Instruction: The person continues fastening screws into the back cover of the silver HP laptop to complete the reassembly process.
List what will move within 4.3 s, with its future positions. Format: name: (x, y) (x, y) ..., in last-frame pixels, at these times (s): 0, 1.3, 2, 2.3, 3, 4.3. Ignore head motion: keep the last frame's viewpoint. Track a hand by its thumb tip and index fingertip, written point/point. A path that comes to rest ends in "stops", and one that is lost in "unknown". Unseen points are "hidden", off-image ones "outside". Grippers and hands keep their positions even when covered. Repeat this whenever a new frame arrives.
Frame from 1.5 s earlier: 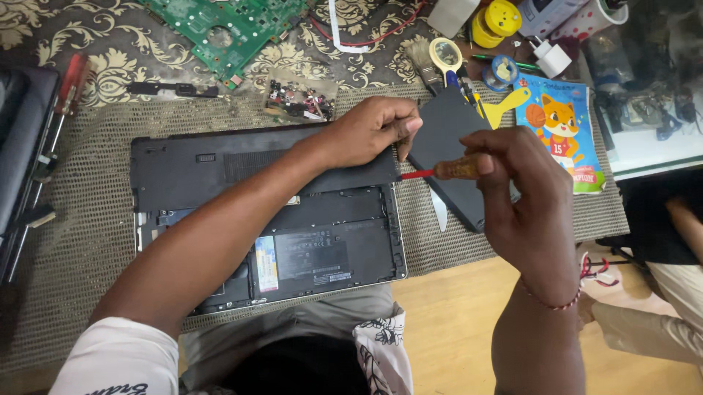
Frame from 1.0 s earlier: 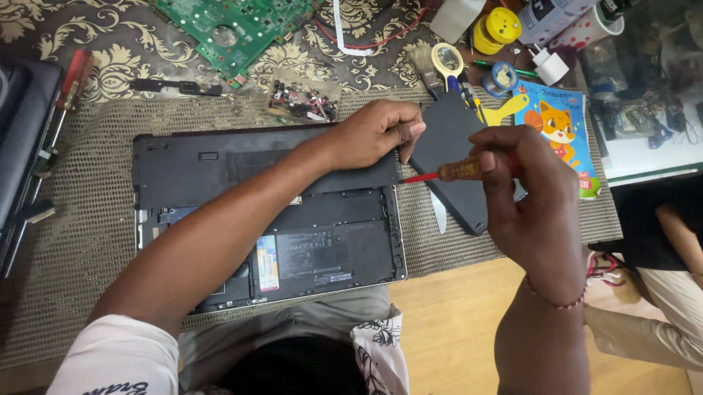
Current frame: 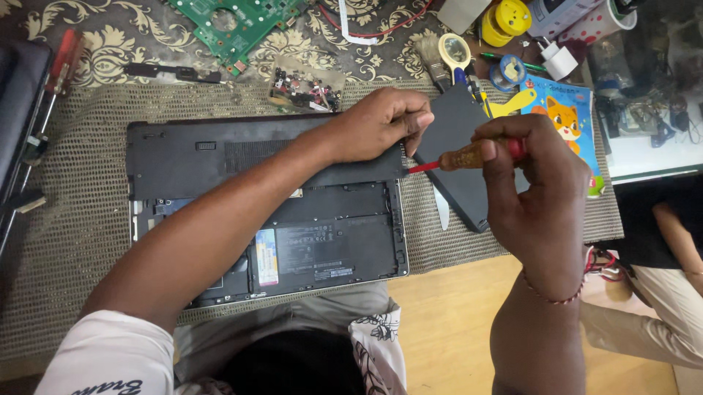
red screwdriver with taped handle: (466, 158) (454, 150) stops
right hand: (490, 139)/(486, 137) (466, 145)/(480, 133) (471, 153)/(475, 128) (469, 130)/(481, 119) (458, 148)/(473, 142) (467, 140)/(489, 113)

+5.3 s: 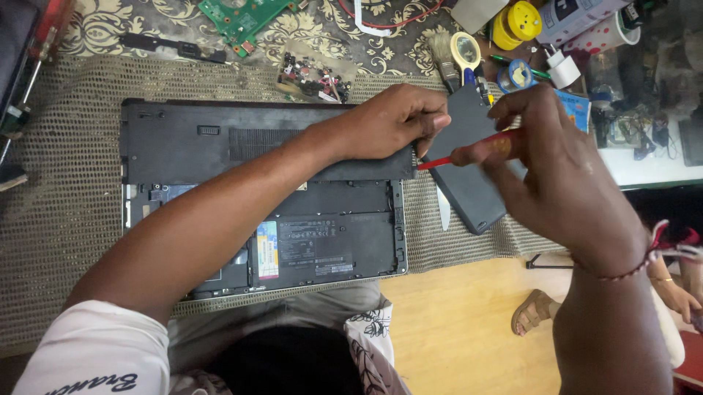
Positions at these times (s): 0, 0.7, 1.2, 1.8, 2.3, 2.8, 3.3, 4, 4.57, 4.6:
red screwdriver with taped handle: (472, 154) (475, 157) (475, 156) (474, 158) (473, 155) (475, 160) (476, 158) (478, 161) (478, 168) (478, 169)
right hand: (484, 153)/(500, 127) (483, 164)/(496, 134) (489, 154)/(511, 136) (493, 162)/(493, 141) (463, 172)/(494, 130) (496, 140)/(517, 119) (496, 160)/(502, 132) (499, 172)/(504, 133) (483, 175)/(500, 145) (487, 181)/(494, 147)

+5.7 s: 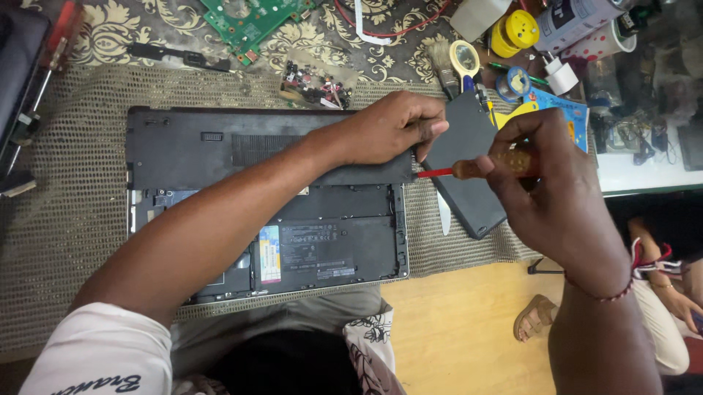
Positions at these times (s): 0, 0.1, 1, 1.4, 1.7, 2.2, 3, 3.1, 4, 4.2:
red screwdriver with taped handle: (479, 168) (479, 170) (481, 166) (480, 171) (479, 170) (485, 164) (501, 215) (478, 226) (422, 247) (419, 246)
right hand: (487, 160)/(510, 143) (495, 179)/(507, 142) (492, 177)/(503, 132) (479, 169)/(517, 138) (472, 168)/(518, 134) (483, 157)/(524, 131) (510, 187)/(515, 156) (480, 196)/(475, 166) (404, 192)/(401, 186) (409, 197)/(406, 190)

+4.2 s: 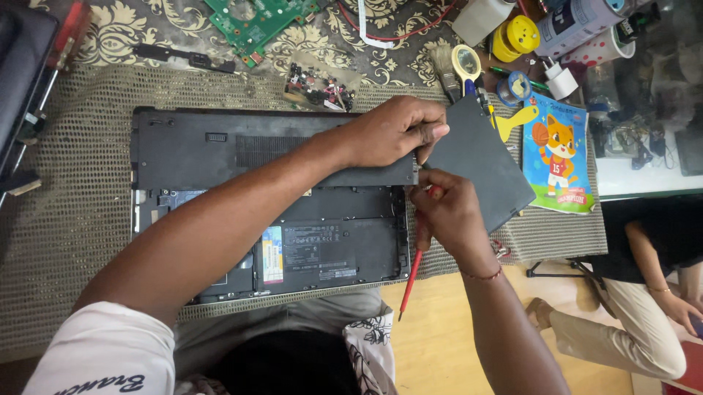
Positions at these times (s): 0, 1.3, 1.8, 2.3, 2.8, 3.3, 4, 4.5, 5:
red screwdriver with taped handle: (421, 248) (466, 241) (450, 239) (429, 236) (430, 229) (459, 278) (441, 232) (430, 228) (432, 228)
left hand: (448, 126)/(433, 150) (441, 133)/(425, 155) (430, 139)/(420, 156) (414, 141)/(415, 142) (412, 140)/(411, 148) (424, 136)/(436, 145) (377, 185)/(403, 180) (378, 179)/(404, 176) (379, 179)/(403, 176)
right hand: (411, 200)/(408, 193) (455, 180)/(457, 164) (434, 179)/(438, 174) (405, 192)/(403, 182) (409, 177)/(410, 171) (403, 217)/(402, 206) (409, 186)/(408, 175) (404, 185)/(402, 173) (404, 183)/(402, 171)

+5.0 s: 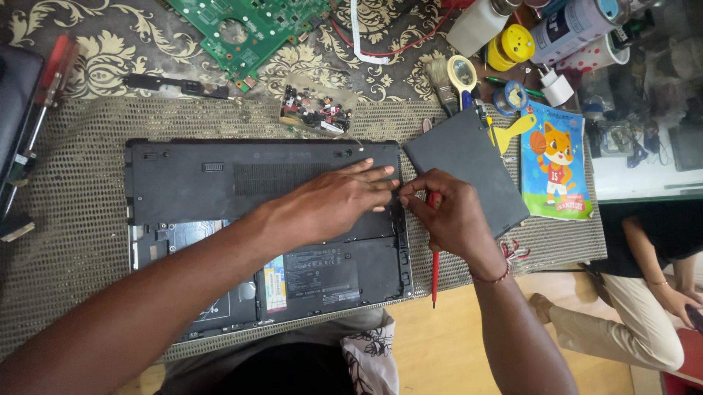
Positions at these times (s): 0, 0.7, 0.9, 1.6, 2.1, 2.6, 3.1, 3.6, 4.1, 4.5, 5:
red screwdriver with taped handle: (435, 248) (435, 247) (437, 248) (440, 247) (505, 208) (495, 228) (525, 237) (486, 201) (477, 196) (474, 194) (472, 199)
left hand: (380, 202)/(404, 198) (381, 203)/(402, 199) (380, 204)/(401, 200) (381, 203)/(403, 200) (373, 200)/(384, 207) (378, 201)/(394, 193) (384, 217)/(402, 195) (383, 210)/(400, 198) (383, 211)/(399, 198) (383, 210)/(398, 198) (390, 217)/(404, 196)
right hand: (405, 202)/(402, 190) (404, 203)/(400, 191) (407, 201)/(401, 187) (411, 207)/(402, 190) (542, 192)/(542, 159) (514, 207)/(519, 190) (534, 233)/(559, 213) (499, 196)/(520, 169) (486, 190)/(509, 166) (482, 187)/(504, 161) (449, 177)/(473, 170)

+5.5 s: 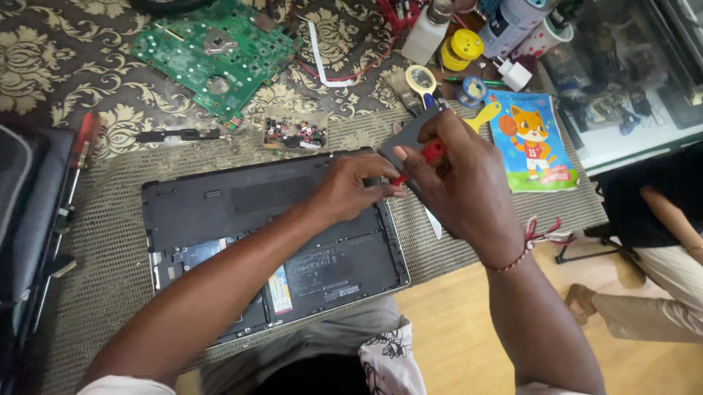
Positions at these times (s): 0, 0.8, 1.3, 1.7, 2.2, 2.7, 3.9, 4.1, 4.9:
left hand: (404, 192)/(399, 182) (400, 197)/(397, 190) (395, 194)/(402, 195) (393, 192)/(400, 193) (395, 194)/(397, 190) (395, 205)/(402, 181) (394, 195)/(401, 187) (394, 192)/(402, 189) (393, 187)/(401, 186)
right hand: (400, 152)/(426, 149) (405, 149)/(407, 149) (399, 156)/(420, 159) (411, 170)/(406, 147) (423, 168)/(413, 164) (407, 161)/(415, 147) (403, 155)/(435, 153) (418, 174)/(389, 150) (417, 160)/(413, 153)

